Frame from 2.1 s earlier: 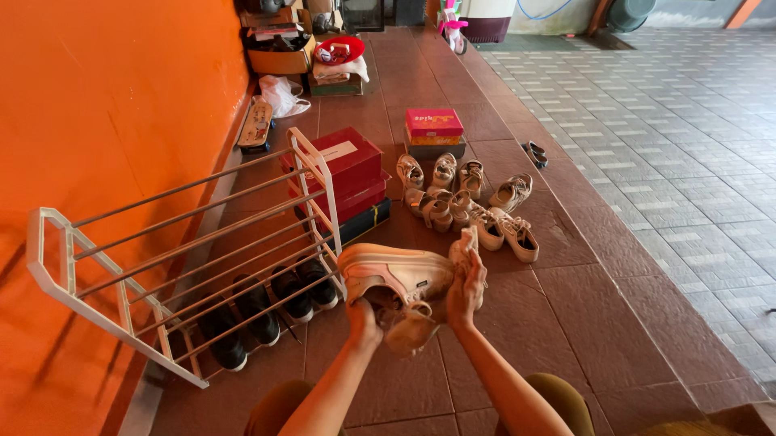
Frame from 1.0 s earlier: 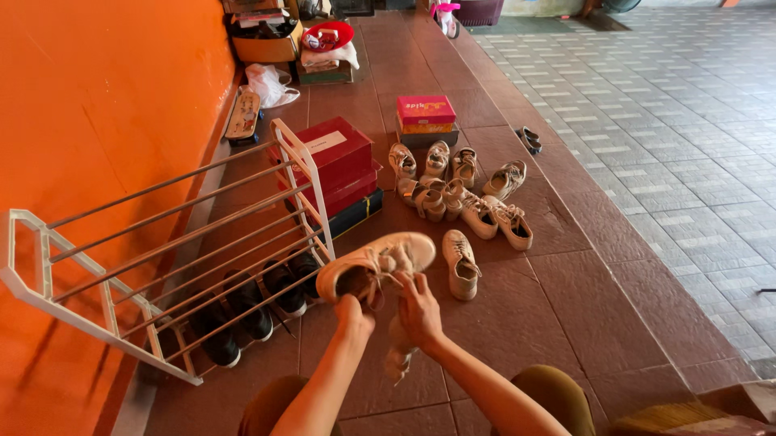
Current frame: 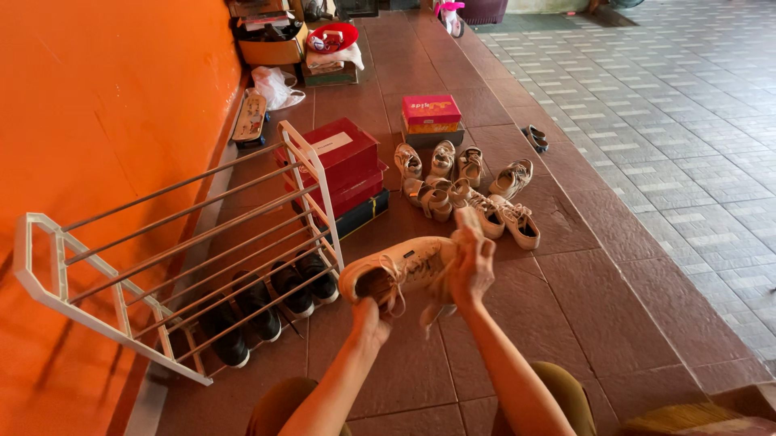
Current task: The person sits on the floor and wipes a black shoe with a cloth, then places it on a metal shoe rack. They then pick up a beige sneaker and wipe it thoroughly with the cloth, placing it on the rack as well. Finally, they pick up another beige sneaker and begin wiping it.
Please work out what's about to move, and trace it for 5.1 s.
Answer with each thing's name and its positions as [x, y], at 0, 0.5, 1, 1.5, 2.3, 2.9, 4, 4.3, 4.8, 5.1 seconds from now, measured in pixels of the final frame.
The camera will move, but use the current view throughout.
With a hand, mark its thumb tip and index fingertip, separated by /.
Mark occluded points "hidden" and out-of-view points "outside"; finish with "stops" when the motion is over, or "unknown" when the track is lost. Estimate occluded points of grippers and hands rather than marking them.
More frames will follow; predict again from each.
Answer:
beige lace-up sneaker: [398, 269] [400, 265] [409, 264] [407, 266] [415, 261] [412, 263] [413, 264] [410, 264] [401, 267] [386, 267]
beige wiping cloth: [456, 269] [451, 297] [447, 295] [446, 294] [450, 292] [450, 291] [454, 288] [453, 287] [454, 286] [439, 240]
left hand: [378, 295]/[379, 280] [368, 286]/[376, 279] [365, 279]/[356, 277] [376, 276]/[381, 277] [386, 286]/[386, 271] [382, 274]/[387, 268] [388, 291]/[392, 275] [386, 271]/[392, 273] [389, 280]/[390, 285] [396, 286]/[395, 285]
right hand: [464, 245]/[474, 229] [453, 254]/[461, 232] [449, 255]/[465, 237] [445, 257]/[461, 231] [458, 248]/[472, 229] [456, 249]/[469, 228] [461, 245]/[473, 227] [457, 246]/[471, 224] [462, 242]/[473, 225] [442, 258]/[437, 237]

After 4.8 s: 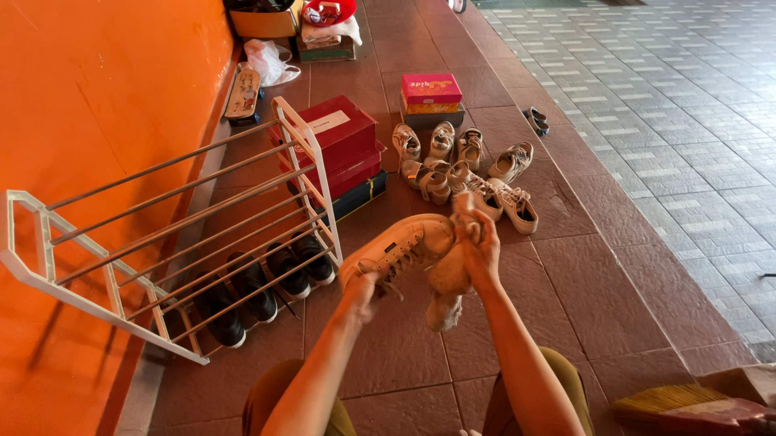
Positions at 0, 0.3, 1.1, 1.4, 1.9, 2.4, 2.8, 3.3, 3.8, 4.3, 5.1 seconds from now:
beige lace-up sneaker: [398, 252] [382, 252] [419, 244] [404, 231] [374, 240] [376, 291] [353, 308] [264, 290] [195, 284] [184, 285] [176, 292]
beige wiping cloth: [451, 271] [437, 226] [458, 248] [424, 271] [437, 329] [433, 340] [412, 347] [391, 324] [363, 312] [359, 313] [437, 303]
left hand: [385, 265]/[386, 270] [393, 271]/[392, 270] [393, 260]/[404, 258] [378, 253]/[394, 245] [354, 248]/[365, 243] [373, 277]/[375, 277] [347, 309]/[349, 302] [250, 317]/[248, 298] [184, 299]/[175, 302] [208, 299]/[193, 300] [379, 291]/[355, 266]
right hand: [460, 227]/[471, 210] [440, 243]/[435, 222] [461, 241]/[473, 214] [439, 255]/[426, 239] [392, 279]/[412, 263] [405, 283]/[413, 284] [370, 296]/[381, 294] [352, 284]/[354, 281] [331, 283]/[339, 276] [327, 285]/[334, 280] [414, 272]/[426, 270]

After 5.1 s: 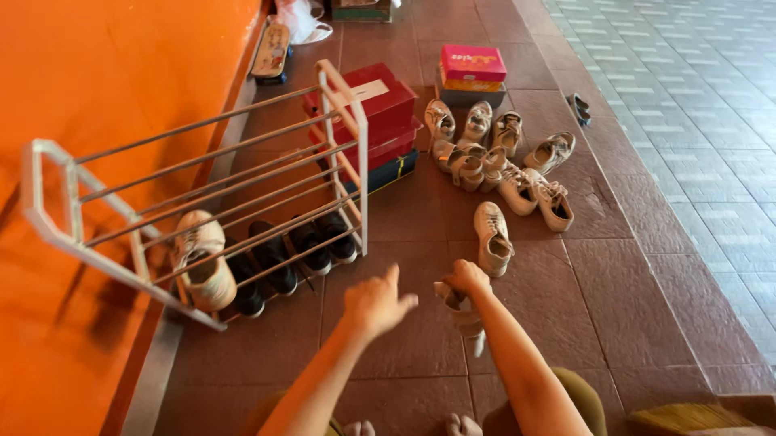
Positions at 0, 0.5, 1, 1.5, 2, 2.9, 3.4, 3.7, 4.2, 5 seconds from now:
beige wiping cloth: [463, 315] [485, 311] [480, 305] [452, 364] [494, 309] [512, 323] [476, 285] [495, 302] [476, 343] [503, 326]
beige lace-up sneaker: [492, 239] [490, 250] [469, 277] [410, 249] [408, 236] [419, 247] [418, 256] [420, 260] [417, 257] [420, 266]
left hand: [415, 302]/[391, 270] [375, 302]/[365, 275] [436, 283]/[415, 275] [410, 252]/[409, 243] [417, 252]/[397, 236] [423, 259]/[391, 234] [416, 252]/[406, 239] [416, 256]/[410, 241] [396, 238]/[424, 245] [410, 251]/[416, 246]
right hand: [444, 280]/[455, 279] [474, 284]/[489, 266] [469, 263]/[474, 264] [429, 302]/[430, 302] [438, 292]/[440, 274] [449, 303]/[453, 287] [439, 292]/[454, 284] [445, 289]/[452, 289] [458, 287]/[455, 278] [443, 296]/[454, 296]

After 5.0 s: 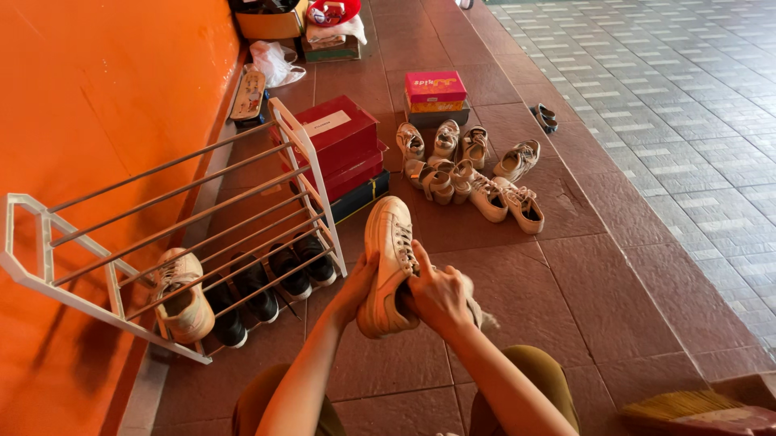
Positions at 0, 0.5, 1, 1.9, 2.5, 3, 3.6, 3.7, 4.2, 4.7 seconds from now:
beige wiping cloth: [470, 310] [425, 325] [448, 324] [437, 335] [425, 327] [418, 307] [468, 251] [468, 267] [432, 295] [408, 268]
beige lace-up sneaker: [388, 265] [386, 262] [391, 263] [392, 280] [414, 264] [397, 259] [412, 265] [402, 270] [396, 269] [394, 265]
left hand: [373, 251]/[382, 247] [371, 247]/[382, 248] [378, 247]/[393, 247] [374, 248]/[367, 252] [406, 259]/[413, 267] [385, 251]/[398, 257] [430, 287]/[432, 287] [427, 291]/[431, 286] [417, 290]/[423, 283] [416, 288]/[421, 275]
right hand: [410, 290]/[421, 288] [412, 285]/[415, 277] [427, 271]/[424, 265] [420, 271]/[426, 269] [414, 265]/[425, 271] [394, 280]/[403, 277] [471, 229]/[474, 231] [435, 248]/[442, 242] [426, 263]/[416, 257] [420, 273]/[407, 262]

